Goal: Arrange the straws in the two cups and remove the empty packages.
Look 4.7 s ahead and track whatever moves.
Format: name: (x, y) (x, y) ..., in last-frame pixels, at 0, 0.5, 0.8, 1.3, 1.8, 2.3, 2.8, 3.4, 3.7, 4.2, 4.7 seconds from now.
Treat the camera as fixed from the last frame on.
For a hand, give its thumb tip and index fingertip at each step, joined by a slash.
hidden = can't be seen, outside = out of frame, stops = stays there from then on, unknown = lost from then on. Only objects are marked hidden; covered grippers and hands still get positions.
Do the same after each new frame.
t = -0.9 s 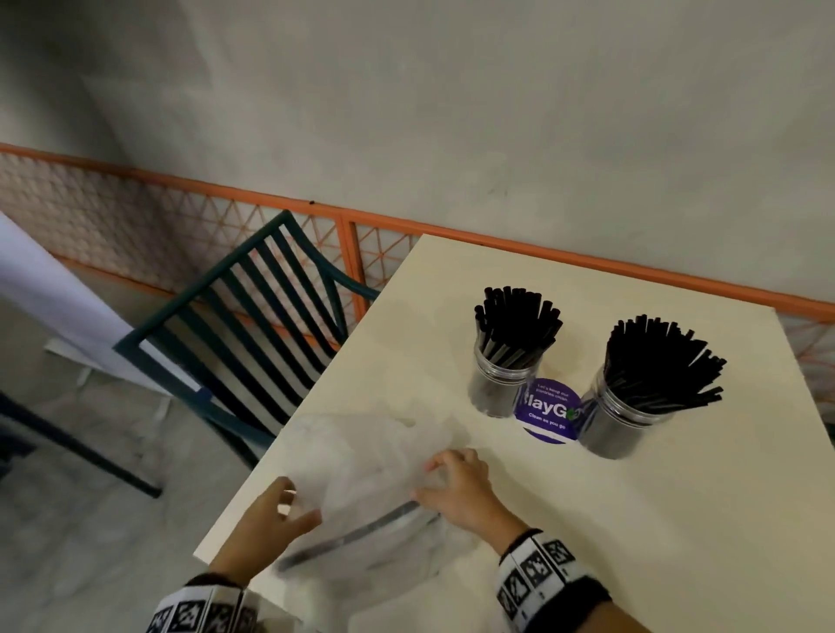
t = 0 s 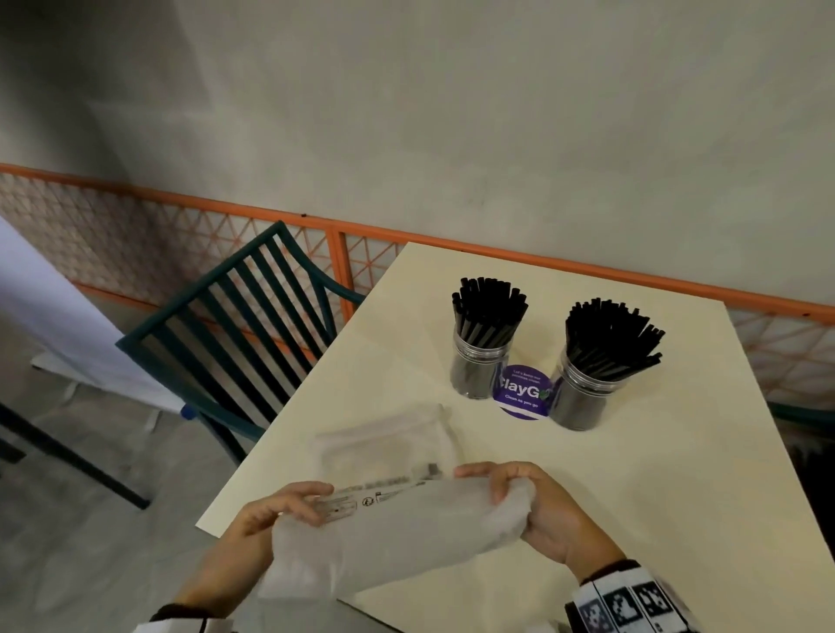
translucent empty plastic straw package: (398, 529) (410, 473) (368, 470) (332, 444) (335, 445) (302, 453) (325, 427) (396, 475) (526, 601) outside hidden
translucent empty plastic straw package: (385, 453) (385, 453) (385, 453) (385, 453) (385, 453) (371, 468) (362, 449) (384, 522) outside outside outside
left hand: (328, 516)/(322, 530) (394, 500)/(392, 419) (344, 455)/(349, 445) (329, 428)/(330, 386) (356, 485)/(354, 440) (318, 482)/(324, 472) (337, 450)/(336, 405) (400, 511)/(409, 461) (479, 582)/(512, 493) outside outside
right hand: (491, 498)/(492, 502) (428, 435)/(402, 435) (395, 442)/(418, 471) (339, 442)/(343, 432) (329, 448)/(328, 431) (424, 460)/(457, 449) (406, 456)/(396, 436) (390, 501)/(397, 456) (508, 616)/(511, 579) outside outside

